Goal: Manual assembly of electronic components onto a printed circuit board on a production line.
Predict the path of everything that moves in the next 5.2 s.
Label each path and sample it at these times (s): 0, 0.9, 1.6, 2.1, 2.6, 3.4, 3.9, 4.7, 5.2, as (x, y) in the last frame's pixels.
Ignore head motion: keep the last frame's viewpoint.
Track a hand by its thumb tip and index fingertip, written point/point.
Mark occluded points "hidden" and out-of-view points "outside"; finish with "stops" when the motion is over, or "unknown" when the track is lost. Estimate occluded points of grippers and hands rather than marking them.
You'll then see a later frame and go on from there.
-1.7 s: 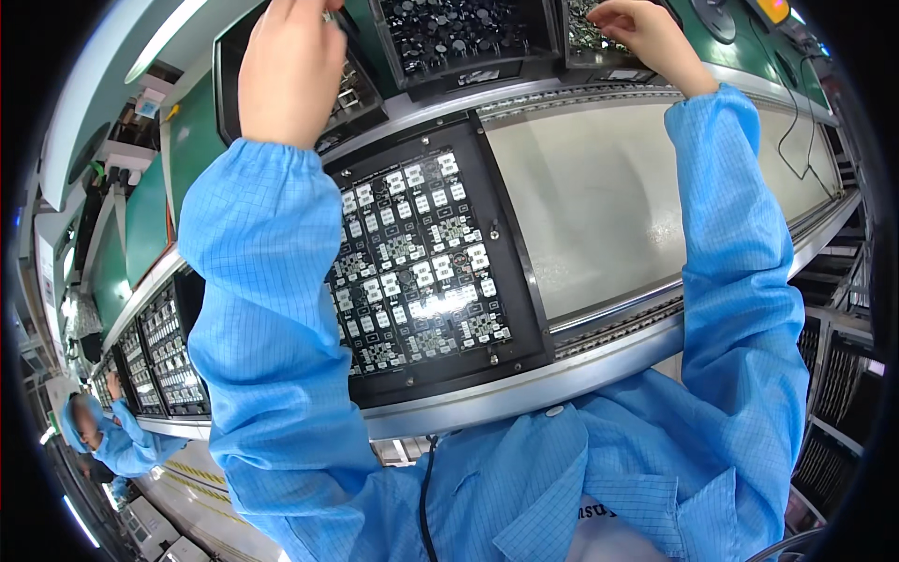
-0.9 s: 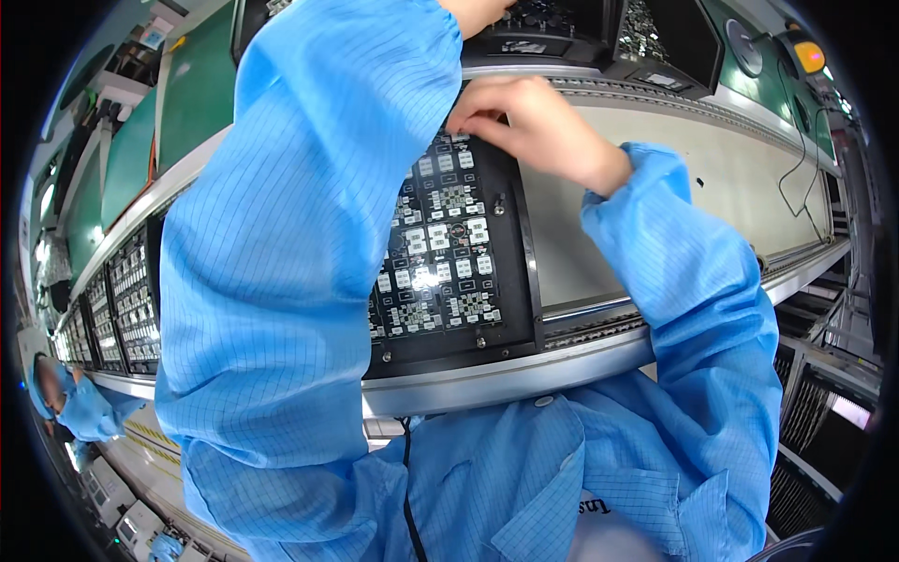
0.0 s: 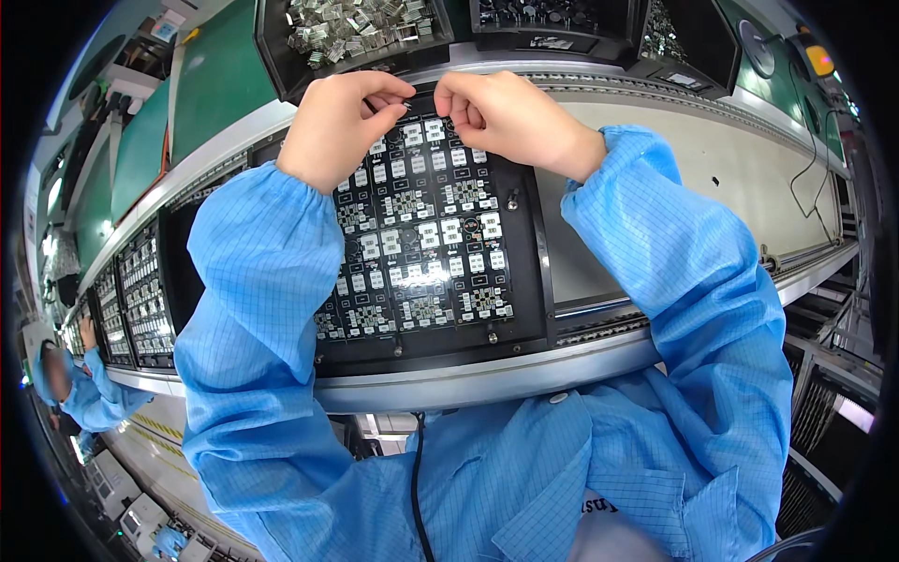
small round black component: (406, 103) (454, 99) (456, 105) hidden hidden (453, 117) stops
small round black component: hidden hidden hidden hidden hidden hidden hidden (394, 152) (452, 205)
left hand: (397, 109)/(407, 91) (440, 109)/(456, 84) (446, 105)/(471, 94) (440, 103)/(485, 97) (452, 106)/(486, 104) (377, 6)/outside (390, 10)/(396, 8) (381, 164)/(399, 139) (441, 217)/(461, 191)
right hand: (461, 127)/(449, 110) (528, 251)/(543, 229) outside/(559, 5) outside (542, 3)/outside outside (494, 222)/(480, 212) (491, 223)/(471, 212) (518, 183)/(508, 157)

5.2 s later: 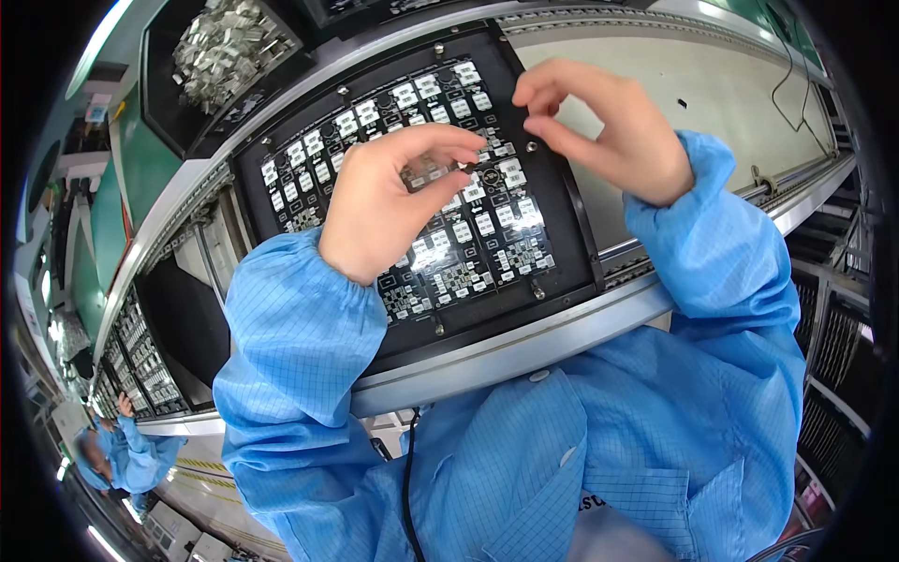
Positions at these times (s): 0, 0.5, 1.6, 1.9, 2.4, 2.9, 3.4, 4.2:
black carrier tray with circuit board panel: (400, 200) (400, 200) (396, 202) (395, 210) (398, 211) (390, 216) stops
bunch of silver metal clips: hidden hidden hidden hidden (155, 89) hidden hidden (250, 339)
small round black component: (471, 164) (489, 176) (479, 180) hidden hidden hidden hidden hidden
left hand: (461, 180)/(477, 148) (469, 182)/(500, 162) (301, 69)/(325, 25) (227, 55)/(212, 15) (155, 82)/(148, 73) (113, 96)/(116, 90) (96, 138)/(99, 134) (230, 301)/(249, 301)
right hand: (535, 128)/(520, 102) (544, 129)/(525, 104) (537, 218)/(536, 207) (542, 217)/(548, 201) (574, 168)/(581, 168) (572, 168)/(578, 168) (570, 162)/(579, 163) (277, 332)/(231, 323)

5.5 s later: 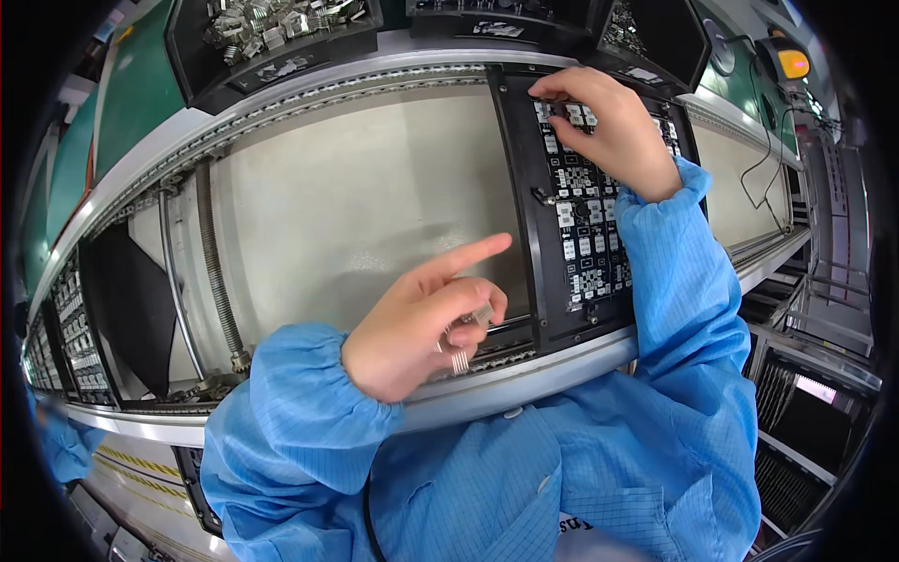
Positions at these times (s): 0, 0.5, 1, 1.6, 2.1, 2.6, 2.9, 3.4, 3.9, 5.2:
bunch of silver metal clips: (464, 334) (484, 342) (485, 341) (483, 332) (472, 296) (476, 281) (485, 279) (469, 263) (471, 253) (460, 240)
silver metal clip: (556, 107) (544, 111) (535, 113) (530, 118) (463, 102) stops
silver metal clip: hidden hidden hidden hidden (480, 272) (492, 245) (523, 215) (574, 155) (548, 196) (511, 196)
left hand: (484, 290)/(501, 242) (500, 312)/(520, 277) (503, 315)/(524, 283) (500, 288)/(525, 283) (470, 248)/(496, 250) (478, 230)/(500, 252) (490, 225)/(514, 243) (449, 212)/(478, 227) (459, 198)/(493, 215) (442, 185)/(479, 203)
right hand: (561, 115)/(539, 87) (554, 123)/(530, 87) (546, 125)/(522, 91) (540, 124)/(516, 97) (506, 268)/(489, 231) (509, 239)/(501, 225) (535, 199)/(511, 200) (576, 183)/(556, 143) (557, 212)/(545, 193) (519, 207)/(508, 182)

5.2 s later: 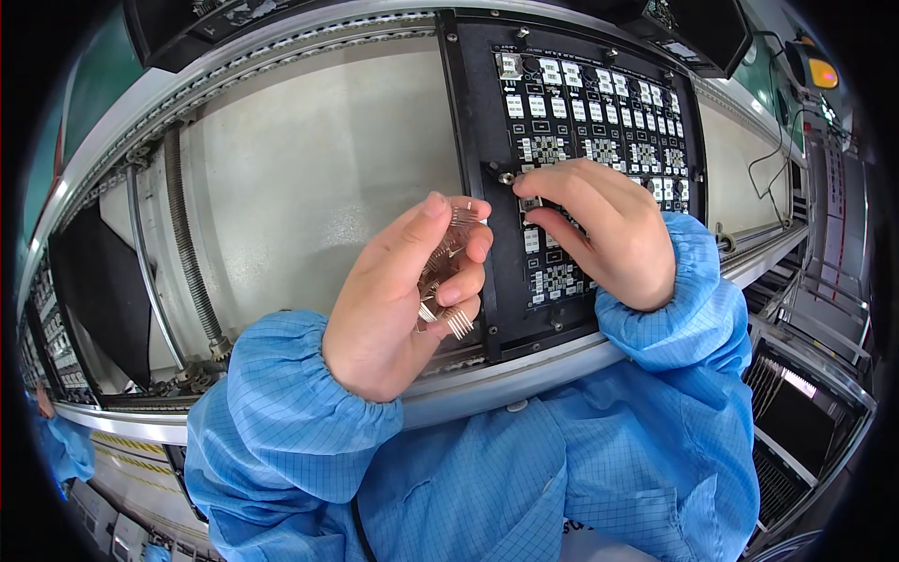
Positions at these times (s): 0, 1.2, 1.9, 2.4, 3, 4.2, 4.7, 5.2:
bunch of silver metal clips: (448, 270) (474, 300) (489, 315) (475, 292) (471, 284) (464, 269) (458, 244) (387, 197)
silver metal clip: (530, 202) (502, 194) stops
silver metal clip: hidden (520, 254) (583, 256) (548, 59) (526, 62) (559, 67) stops
silver metal clip: hidden hidden hidden hidden hidden (493, 225) (539, 186) (648, 157)
left hand: (428, 189)/(483, 214) (503, 233)/(534, 243) (543, 278)/(557, 271) (486, 237)/(525, 227) (480, 232)/(518, 226) (465, 214)/(502, 184) (440, 184)/(468, 178) (369, 146)/(394, 134)
right hand: (539, 216)/(528, 185) (538, 279)/(527, 219) (601, 257)/(585, 265) (561, 65)/(545, 42) (538, 74)/(517, 33) (530, 212)/(503, 157) (555, 211)/(526, 175) (650, 185)/(626, 138)

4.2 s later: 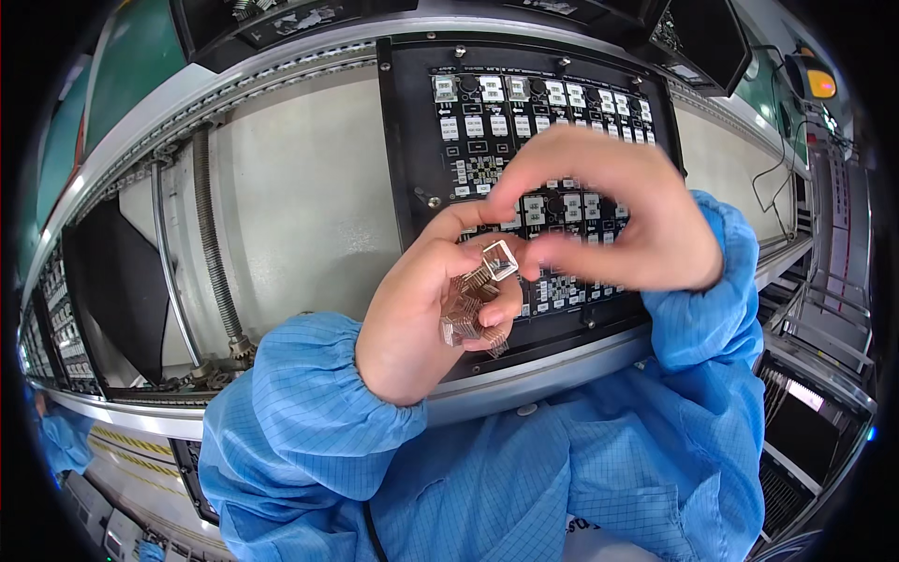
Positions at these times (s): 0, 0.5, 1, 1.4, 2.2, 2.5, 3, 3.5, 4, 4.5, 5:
bunch of silver metal clips: (469, 302) (462, 278) (395, 226) (436, 235) (439, 244) (448, 244) (476, 252) (510, 286) (525, 293) (521, 283) (520, 283)
silver metal clip: (499, 260) (544, 222) (655, 192) (636, 211) (593, 209) (591, 210) (590, 211) stops
silver metal clip: hidden hidden hidden (459, 261) (465, 272) (473, 275) (508, 278) (565, 301) (554, 302) (648, 119) (624, 103)
left hand: (470, 249)/(509, 216) (446, 218)/(475, 212) (378, 174)/(403, 163) (417, 179)/(453, 150) (420, 183)/(456, 156) (429, 183)/(465, 156) (453, 195)/(489, 165) (497, 236)/(530, 204) (524, 248)/(549, 219) (524, 235)/(543, 219) (535, 238)/(553, 225)
right hand: (536, 247)/(509, 192) (560, 247)/(531, 211) (658, 221)/(634, 172) (628, 227)/(627, 201) (602, 220)/(584, 189) (603, 228)/(584, 190) (605, 226)/(592, 188) (573, 315)/(555, 278) (598, 320)/(573, 310) (650, 133)/(641, 109) (626, 130)/(618, 87)

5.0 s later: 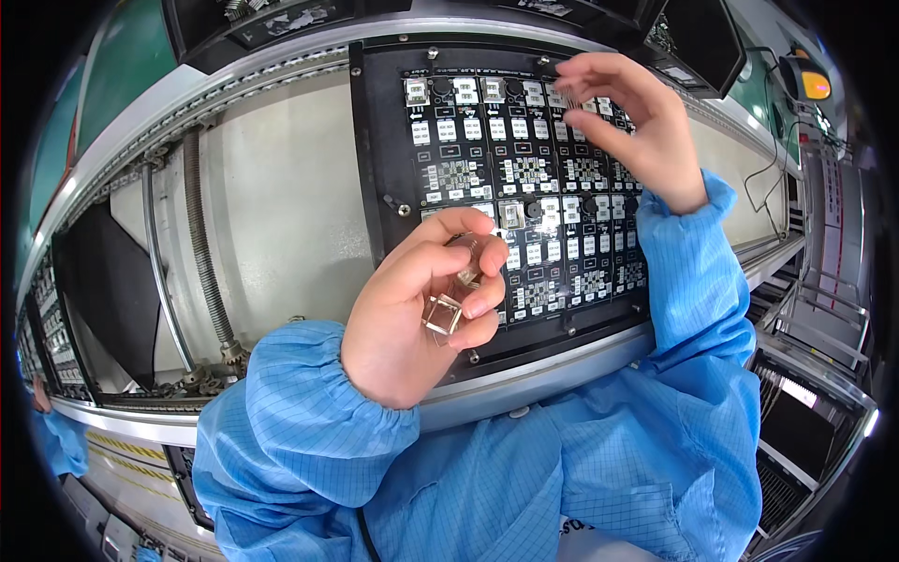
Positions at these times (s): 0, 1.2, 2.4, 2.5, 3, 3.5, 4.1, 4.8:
bunch of silver metal clips: (452, 292) (482, 290) (498, 287) (498, 288) (517, 291) (515, 286) (527, 295) hidden
silver metal clip: (570, 93) (555, 85) (540, 93) (539, 93) (547, 93) stops
silver metal clip: hidden hidden hidden hidden hidden hidden (557, 256) (617, 206)
left hand: (466, 244)/(488, 229) (488, 250)/(520, 227) (508, 248)/(534, 228) (507, 248)/(533, 229) (527, 250)/(554, 233) (525, 246)/(554, 227) (544, 262)/(551, 202) (519, 177)/(514, 164)
right hand: (574, 121)/(562, 76) (567, 95)/(544, 66) (548, 103)/(529, 60) (548, 104)/(529, 61) (559, 105)/(542, 62) (553, 100)/(540, 68) (573, 268)/(555, 231) (626, 229)/(622, 193)

